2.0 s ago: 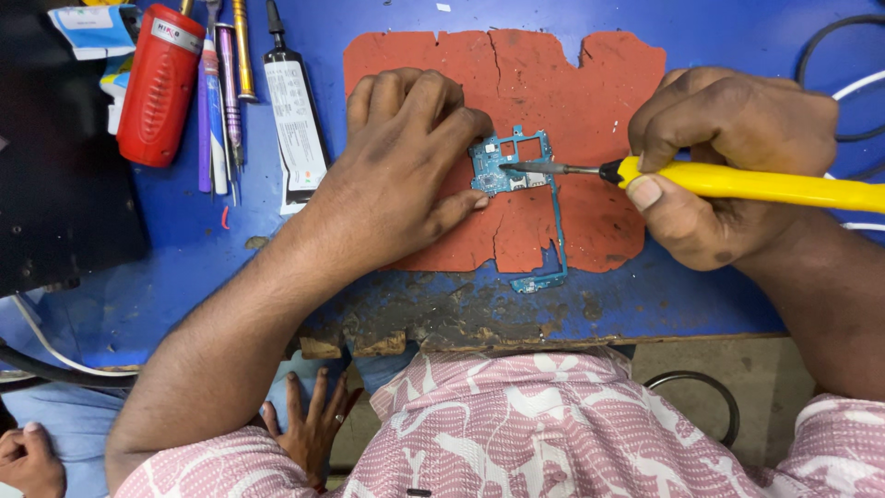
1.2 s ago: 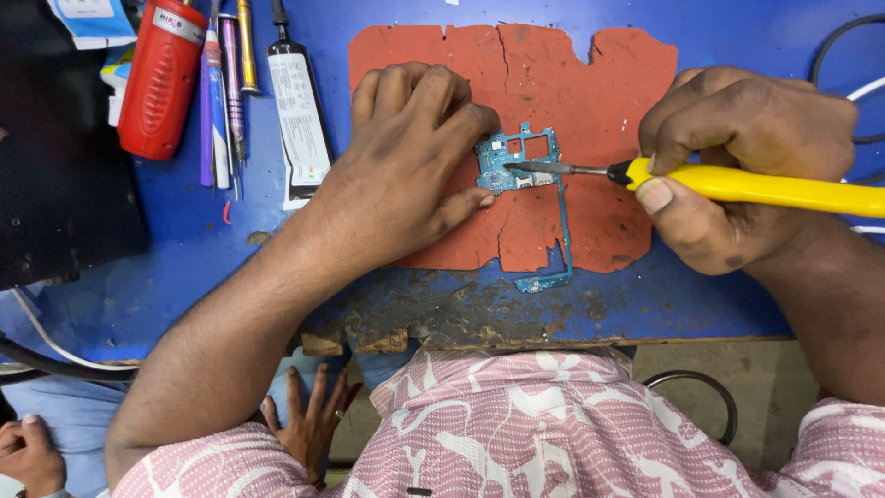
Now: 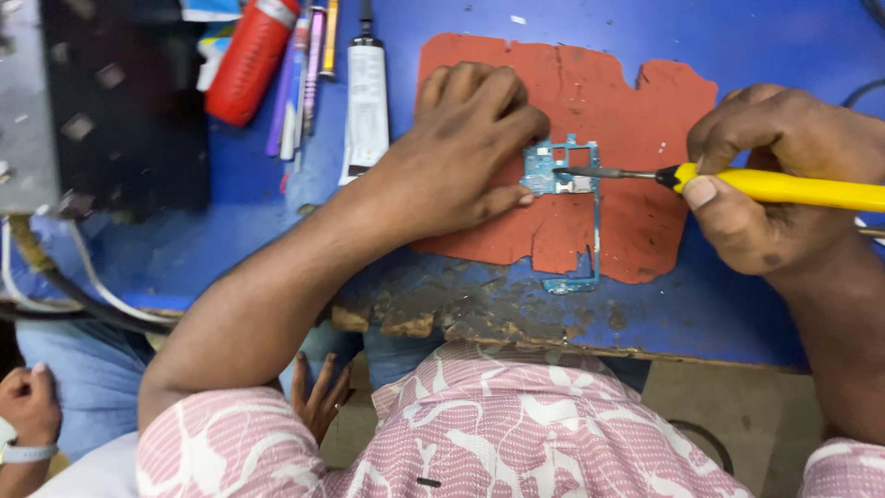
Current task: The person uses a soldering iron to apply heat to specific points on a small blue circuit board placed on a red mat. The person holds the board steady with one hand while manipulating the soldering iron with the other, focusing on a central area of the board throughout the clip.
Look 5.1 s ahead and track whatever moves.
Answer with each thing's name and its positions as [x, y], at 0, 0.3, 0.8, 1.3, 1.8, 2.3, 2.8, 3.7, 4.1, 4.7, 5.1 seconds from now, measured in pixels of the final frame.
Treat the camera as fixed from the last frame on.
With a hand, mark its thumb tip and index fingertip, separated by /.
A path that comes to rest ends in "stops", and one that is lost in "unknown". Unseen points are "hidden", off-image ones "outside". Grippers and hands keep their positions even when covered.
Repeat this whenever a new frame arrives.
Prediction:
yellow soldering iron: [777, 188] [776, 197] [785, 198] [798, 194] [805, 201] [806, 197] [804, 198] [806, 199] [803, 199] [788, 203] [782, 203]
right hand: [687, 169]/[714, 157] [679, 178]/[707, 171] [675, 173]/[698, 167] [690, 170]/[711, 165] [702, 175]/[737, 159] [704, 174]/[740, 156] [707, 178]/[739, 162] [704, 184]/[735, 180] [705, 187]/[732, 173] [697, 180]/[729, 162] [684, 175]/[713, 165]

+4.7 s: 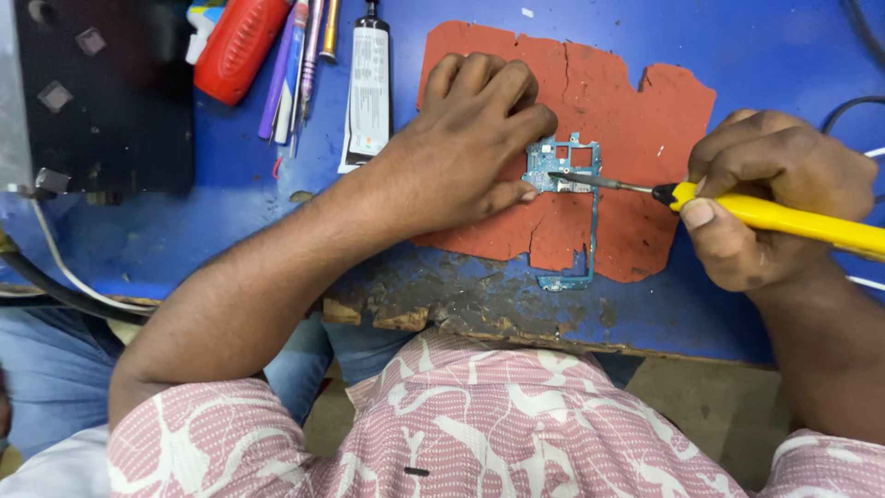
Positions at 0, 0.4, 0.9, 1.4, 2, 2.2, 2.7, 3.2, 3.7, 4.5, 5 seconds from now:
yellow soldering iron: [774, 217] [771, 217] [789, 220] [785, 221] [784, 220] [786, 221] [830, 212] hidden hidden hidden hidden
right hand: [690, 189]/[720, 174] [680, 184]/[706, 176] [684, 183]/[710, 177] [685, 188]/[708, 182] [682, 188]/[706, 179] [681, 189]/[706, 178] [728, 174]/[749, 160] [852, 111]/[861, 93] outside outside outside

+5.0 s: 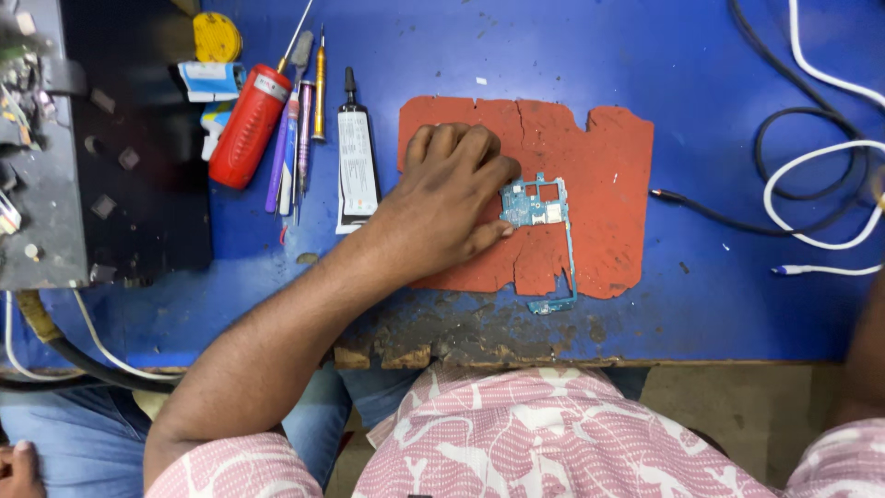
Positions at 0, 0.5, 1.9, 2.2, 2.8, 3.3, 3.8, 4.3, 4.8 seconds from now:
yellow soldering iron: hidden [799, 166] [721, 216] [721, 217] [713, 214] [731, 206] [721, 206] [728, 206] [742, 205]
right hand: [854, 81]/[817, 44] [756, 165]/[768, 128] [663, 204]/[677, 196] [665, 205]/[678, 195] [662, 205]/[675, 197] [660, 191]/[668, 190] [662, 190]/[675, 187] [663, 185]/[674, 188] [665, 183]/[671, 187]

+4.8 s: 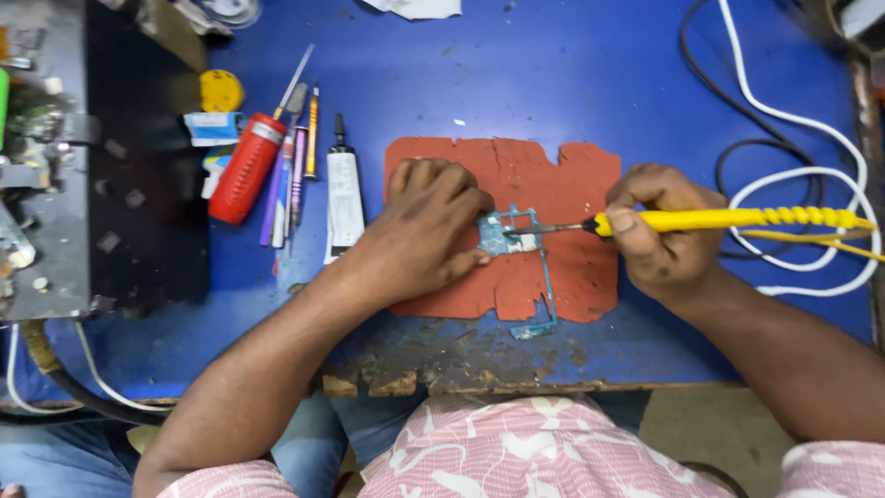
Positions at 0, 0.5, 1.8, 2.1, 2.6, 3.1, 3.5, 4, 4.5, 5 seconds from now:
yellow soldering iron: [689, 220] [685, 219] [670, 224] [670, 226] [668, 224] [677, 222] [680, 224] [677, 220] [678, 220] [670, 223]

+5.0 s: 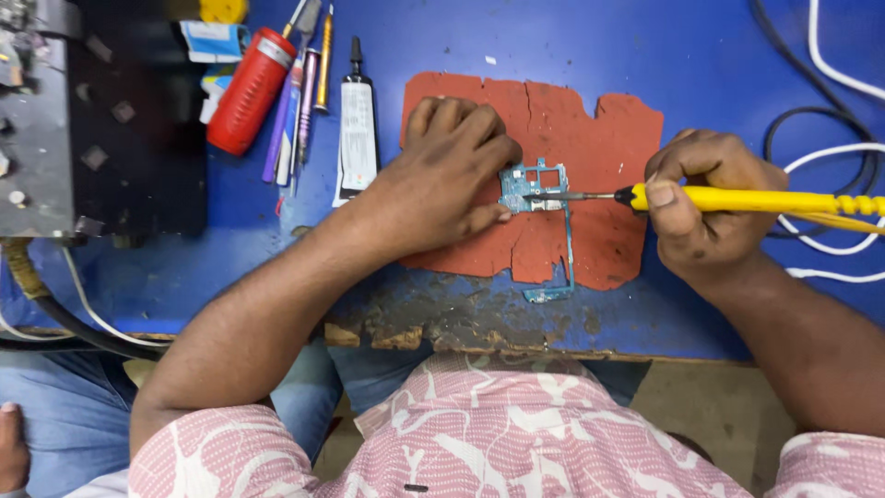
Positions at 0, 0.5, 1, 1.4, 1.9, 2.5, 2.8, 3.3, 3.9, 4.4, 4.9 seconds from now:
left hand: [504, 220]/[512, 161] [504, 220]/[512, 160] [509, 220]/[516, 159] [509, 219]/[515, 157] [507, 218]/[514, 158] [505, 216]/[512, 155] [505, 216]/[511, 154] [504, 216]/[511, 154] [508, 222]/[515, 157] [512, 223]/[516, 161] [520, 229]/[531, 162]
right hand: [659, 176]/[674, 180] [665, 174]/[684, 176] [658, 169]/[674, 172] [661, 170]/[675, 175] [660, 168]/[679, 167] [664, 166]/[681, 167] [663, 166]/[682, 163] [663, 165]/[681, 165] [662, 173]/[675, 179] [667, 166]/[677, 178] [674, 173]/[683, 186]

